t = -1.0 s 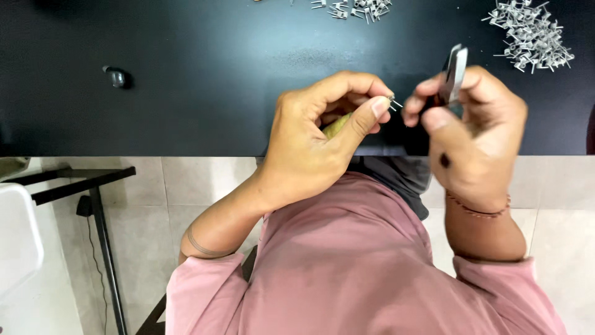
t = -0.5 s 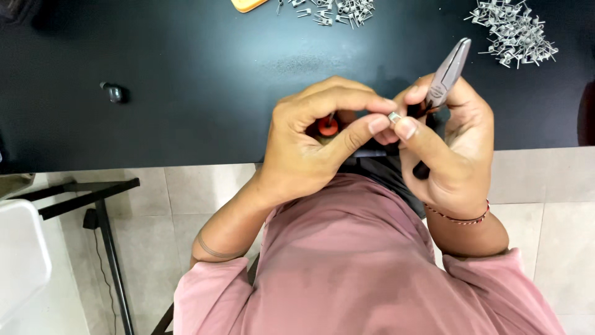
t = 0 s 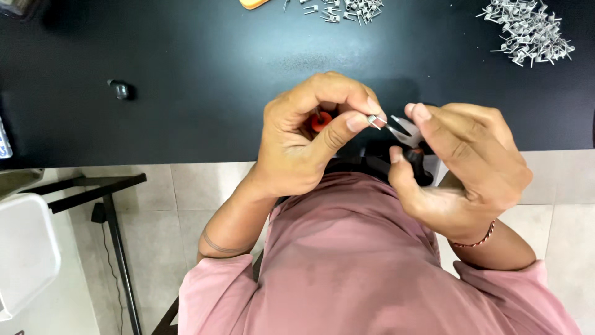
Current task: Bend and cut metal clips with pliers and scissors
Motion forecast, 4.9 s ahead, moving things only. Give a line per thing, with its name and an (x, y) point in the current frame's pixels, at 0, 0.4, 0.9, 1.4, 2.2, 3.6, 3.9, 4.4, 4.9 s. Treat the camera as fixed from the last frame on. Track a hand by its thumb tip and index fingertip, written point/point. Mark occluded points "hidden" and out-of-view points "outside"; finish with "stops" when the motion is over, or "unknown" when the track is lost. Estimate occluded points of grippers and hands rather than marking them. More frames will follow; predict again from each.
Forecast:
needle-nose pliers with black handles: (416, 141) (411, 140) (408, 141) (413, 139) outside (560, 83) (515, 102) (504, 103) (462, 108)
small screwdriver with yellow and red handle: (321, 122) (325, 120) (328, 120) (329, 116) (323, 91) (341, 96) (366, 131) (363, 131) (360, 132)
small two-pronged metal clip: (377, 121) (384, 118) (382, 115) (386, 111) hidden hidden hidden hidden hidden
small two-pronged metal clip: hidden hidden hidden hidden hidden hidden hidden (442, 100) (417, 87)
left hand: (366, 117)/(368, 112) (373, 113)/(376, 111) (372, 112)/(373, 106) (372, 106)/(379, 101) (331, 77)/(324, 35) (366, 96)/(371, 54) (402, 115)/(421, 86) (413, 119)/(425, 108) (399, 103)/(413, 76)
right hand: (404, 137)/(415, 114) (407, 127)/(418, 116) (405, 131)/(411, 118) (406, 133)/(418, 113) (581, 95)/(583, 75) (537, 75)/(540, 81) (470, 88)/(474, 89) (443, 101)/(455, 102) (413, 123)/(451, 94)

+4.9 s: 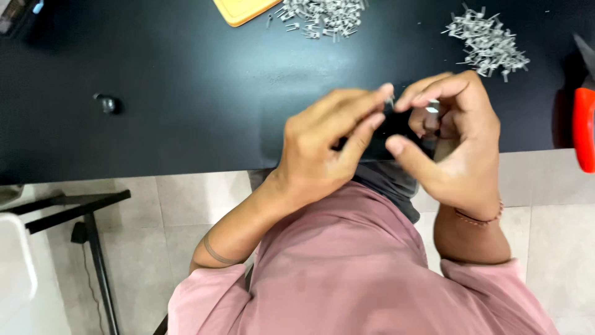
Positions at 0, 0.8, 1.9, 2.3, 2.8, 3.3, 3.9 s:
needle-nose pliers with black handles: (432, 119) (410, 120) (407, 48) (407, 57) (427, 69) (436, 75) (477, 104)
small screwdriver with yellow and red handle: (340, 142) (324, 117) (287, 103) hidden hidden hidden (355, 141)
small two-pronged metal clip: (390, 100) (360, 88) (367, 25) hidden hidden hidden hidden
left hand: (375, 115)/(386, 90) (353, 104)/(358, 82) (300, 97)/(308, 80) (212, 71)/(217, 13) outside/(51, 8) outside (377, 133)/(387, 94)
right hand: (389, 133)/(421, 106) (387, 121)/(393, 91) (394, 49)/(394, 46) (399, 55)/(402, 51) (425, 64)/(424, 67) (433, 71)/(434, 66) (420, 100)/(427, 100)

